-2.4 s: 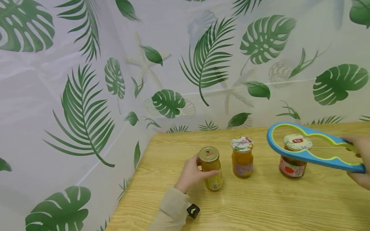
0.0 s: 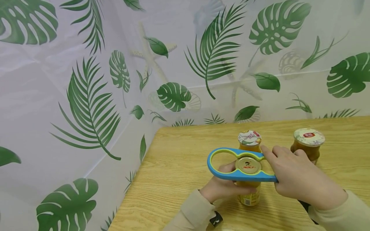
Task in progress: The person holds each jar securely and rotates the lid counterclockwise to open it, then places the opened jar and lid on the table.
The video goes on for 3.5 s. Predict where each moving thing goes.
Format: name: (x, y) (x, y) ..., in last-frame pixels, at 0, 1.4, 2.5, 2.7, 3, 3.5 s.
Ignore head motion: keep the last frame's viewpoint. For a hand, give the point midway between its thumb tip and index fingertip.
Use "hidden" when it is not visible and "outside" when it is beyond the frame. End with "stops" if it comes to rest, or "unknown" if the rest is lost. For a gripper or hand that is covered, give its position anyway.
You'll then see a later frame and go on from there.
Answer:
slim glass jar of yellow jam: (249, 191) (246, 196) (246, 209) (248, 211) (248, 211) (239, 200)
small gold metal lid: (249, 166) (246, 170) (246, 184) (247, 185) (247, 184) (254, 176)
blue and green jar opener: (249, 166) (246, 171) (245, 185) (246, 187) (247, 186) (253, 177)
left hand: (256, 170) (254, 177) (254, 183) (256, 185) (256, 183) (245, 180)
right hand: (267, 159) (269, 168) (263, 172) (263, 173) (264, 173) (271, 167)

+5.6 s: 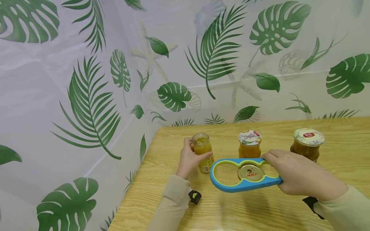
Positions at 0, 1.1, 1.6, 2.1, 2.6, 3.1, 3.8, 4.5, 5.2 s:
slim glass jar of yellow jam: (204, 154) (205, 146) (206, 149) stops
small gold metal lid: (251, 173) (227, 169) (218, 178) (210, 187) (209, 188) (209, 185) (210, 186) (214, 184) (214, 184)
blue and green jar opener: (251, 174) (226, 169) (215, 175) (209, 182) (212, 187) (213, 188) (213, 190) (214, 192) (211, 178)
left hand: (209, 143) (208, 142) (199, 146) (189, 149) (189, 149) (189, 150) (190, 151) (190, 151) (189, 148)
right hand: (269, 167) (242, 169) (233, 182) (232, 190) (229, 190) (226, 184) (225, 184) (225, 186) (224, 176)

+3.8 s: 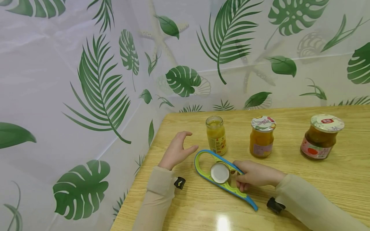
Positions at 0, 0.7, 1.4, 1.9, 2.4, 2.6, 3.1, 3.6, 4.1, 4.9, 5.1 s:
orange jam jar with purple label: (262, 142) (262, 142) (262, 142) (262, 142) (262, 142) (262, 142) (262, 142) (264, 141) (265, 142) (270, 156) (269, 160)
white patterned lid with pink lettering: (264, 124) (264, 124) (264, 124) (264, 124) (264, 124) (264, 124) (264, 124) (264, 124) (264, 125) (268, 138) (266, 142)
blue and green jar opener: (223, 176) (224, 178) (222, 165) (230, 144) (242, 134) (249, 128) (263, 122) (281, 120) (287, 121) (285, 131) (285, 135)
left hand: (200, 138) (200, 138) (199, 135) (197, 129) (226, 133) (239, 134) (255, 132) (263, 128) (265, 129) (271, 144) (271, 147)
right hand: (235, 171) (235, 173) (235, 163) (243, 149) (256, 142) (262, 136) (275, 131) (287, 131) (292, 131) (295, 140) (297, 141)

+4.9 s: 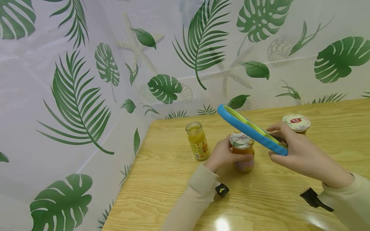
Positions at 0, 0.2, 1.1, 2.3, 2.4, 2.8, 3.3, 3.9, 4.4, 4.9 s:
orange jam jar with purple label: (243, 157) (242, 161) (240, 176) (237, 176) (238, 177) (238, 177) (238, 177) (239, 183) (243, 199) (244, 203)
white patterned lid with pink lettering: (242, 140) (240, 144) (237, 154) (234, 154) (234, 154) (234, 154) (234, 154) (236, 160) (239, 175) (241, 179)
blue and green jar opener: (257, 132) (257, 136) (259, 153) (261, 157) (262, 157) (262, 157) (262, 157) (265, 161) (270, 172) (271, 176)
left hand: (248, 144) (248, 148) (247, 158) (244, 159) (244, 159) (244, 159) (244, 159) (242, 165) (246, 180) (245, 184)
right hand: (266, 140) (267, 141) (272, 152) (275, 155) (275, 155) (276, 155) (276, 155) (278, 157) (283, 163) (283, 166)

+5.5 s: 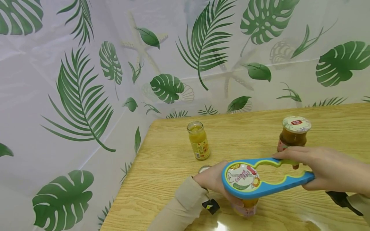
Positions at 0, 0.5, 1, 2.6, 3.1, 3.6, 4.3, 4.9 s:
orange jam jar with purple label: (246, 201) (244, 197) (239, 176) (240, 147) (244, 143) stops
white patterned lid with pink lettering: (242, 178) (242, 171) (248, 151) hidden hidden (247, 180) (247, 176) (250, 176)
blue and green jar opener: (272, 175) (271, 170) (276, 156) (270, 175) (272, 181) (275, 187) (275, 186) (277, 188)
left hand: (247, 184) (249, 179) (245, 167) (241, 143) (244, 137) (243, 135) (227, 145) (223, 154)
right hand: (284, 165) (284, 162) (286, 154) (281, 178) unknown

